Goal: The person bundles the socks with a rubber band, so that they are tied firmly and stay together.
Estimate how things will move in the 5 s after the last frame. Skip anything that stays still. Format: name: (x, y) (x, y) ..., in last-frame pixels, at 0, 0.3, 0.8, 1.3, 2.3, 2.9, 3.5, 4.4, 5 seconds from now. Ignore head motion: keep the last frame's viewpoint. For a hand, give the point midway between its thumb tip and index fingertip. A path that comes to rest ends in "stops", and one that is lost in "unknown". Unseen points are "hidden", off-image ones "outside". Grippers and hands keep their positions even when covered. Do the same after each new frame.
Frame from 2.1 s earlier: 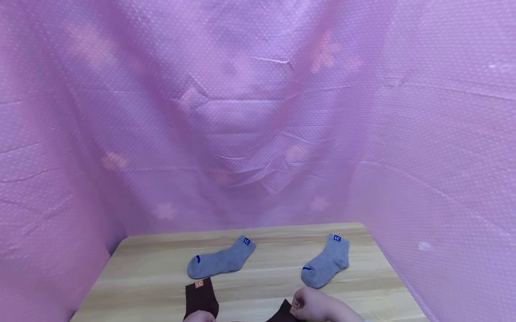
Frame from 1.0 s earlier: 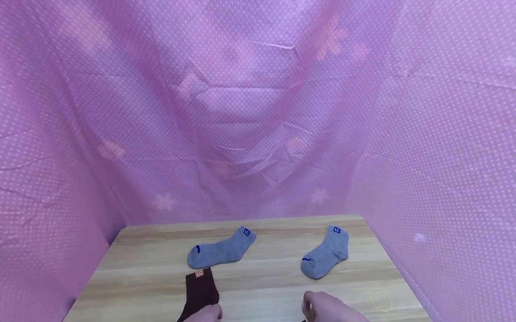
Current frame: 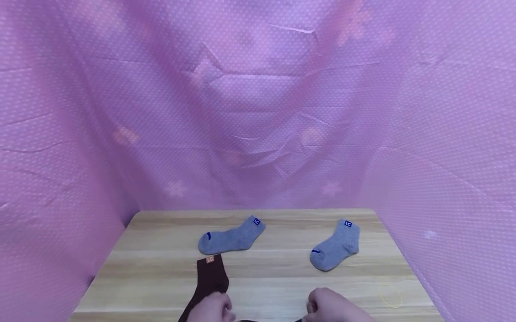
dark brown sock: (250, 321) hidden hidden hidden hidden outside stops
dark brown sock: (208, 288) (211, 286) (211, 285) (211, 285) (239, 288) (249, 285) (244, 287) (248, 289) (255, 287)
left hand: (232, 313) (216, 297) (220, 295) (222, 299) (260, 305) (242, 279) (217, 291) (218, 291) (222, 282)
right hand: (306, 318) (302, 313) (293, 304) (283, 300) (286, 282) (278, 269) (273, 264) (278, 268) (289, 274)

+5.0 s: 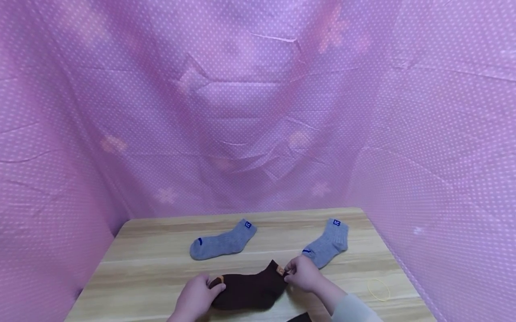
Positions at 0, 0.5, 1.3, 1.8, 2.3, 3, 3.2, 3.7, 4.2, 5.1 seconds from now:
dark brown sock: (249, 290) (259, 298) (264, 303) (266, 307) (266, 308) (268, 313) (269, 316) (269, 321) outside outside
left hand: (216, 288) (221, 292) (225, 297) (225, 301) (226, 301) (226, 308) (225, 312) (224, 316) (224, 318) outside
right hand: (282, 276) (292, 283) (299, 287) (301, 290) (302, 293) (306, 302) (307, 305) (308, 309) (309, 311) outside

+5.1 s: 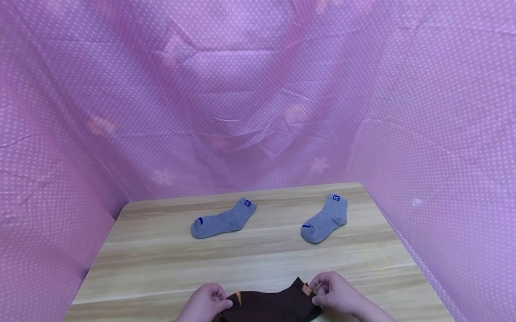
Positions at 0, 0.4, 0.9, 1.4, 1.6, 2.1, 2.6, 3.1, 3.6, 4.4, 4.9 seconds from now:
left hand: (225, 301) (227, 303) (226, 300) (227, 289) (226, 290) (227, 296) (244, 297) (245, 320) (236, 310) (234, 276) (219, 262)
right hand: (307, 296) (309, 300) (310, 300) (312, 308) (312, 309) (311, 307) (306, 292) (300, 299) (301, 294) (290, 276) (273, 251)

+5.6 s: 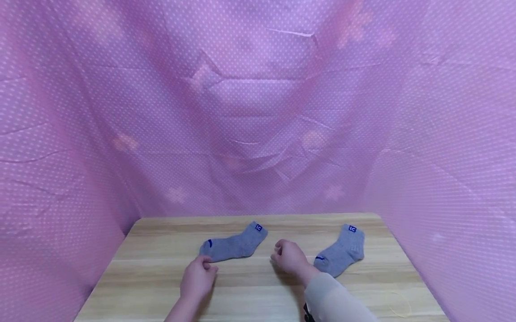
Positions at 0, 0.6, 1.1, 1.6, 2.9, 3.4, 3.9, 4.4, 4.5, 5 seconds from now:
gray sock with blue logo: (235, 246) (235, 246) (237, 244) (237, 247) (246, 269) (249, 270) (244, 266) (244, 269) (245, 271) (248, 277)
left hand: (210, 262) (199, 250) (204, 247) (203, 249) (209, 268) (207, 261) (210, 257) (211, 261) stops
right hand: (271, 251) (266, 239) (261, 234) (261, 239) (277, 255) (274, 246) (263, 241) (265, 246) (265, 248) (269, 253)

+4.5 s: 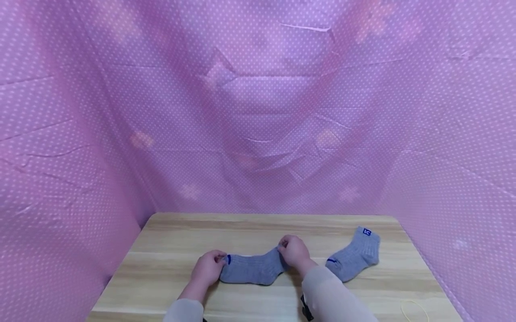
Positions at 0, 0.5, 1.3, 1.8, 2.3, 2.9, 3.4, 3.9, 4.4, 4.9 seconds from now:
gray sock with blue logo: (254, 268) (257, 274) (259, 275) (266, 280) (274, 285) (278, 291) (282, 297) (287, 312) (288, 319) outside
left hand: (221, 258) (220, 259) (220, 257) (225, 257) (232, 260) (234, 263) (237, 269) (241, 284) (242, 289) (246, 299)
right hand: (276, 247) (279, 252) (284, 252) (291, 257) (299, 262) (305, 266) (311, 272) (316, 284) (319, 292) (321, 302)

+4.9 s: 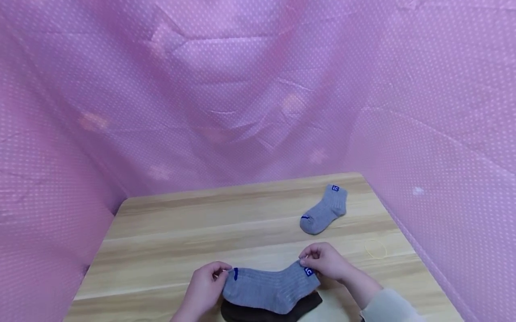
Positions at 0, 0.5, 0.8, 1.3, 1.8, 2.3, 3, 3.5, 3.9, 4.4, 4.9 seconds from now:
left hand: (227, 270) (229, 278) (229, 280) (228, 281) (229, 272) (242, 302) (241, 293) (242, 272) (249, 245) (254, 243) (250, 247)
right hand: (297, 260) (298, 267) (297, 270) (296, 270) (296, 264) (293, 288) (300, 259) (321, 215) (329, 208) (325, 215) (319, 221)

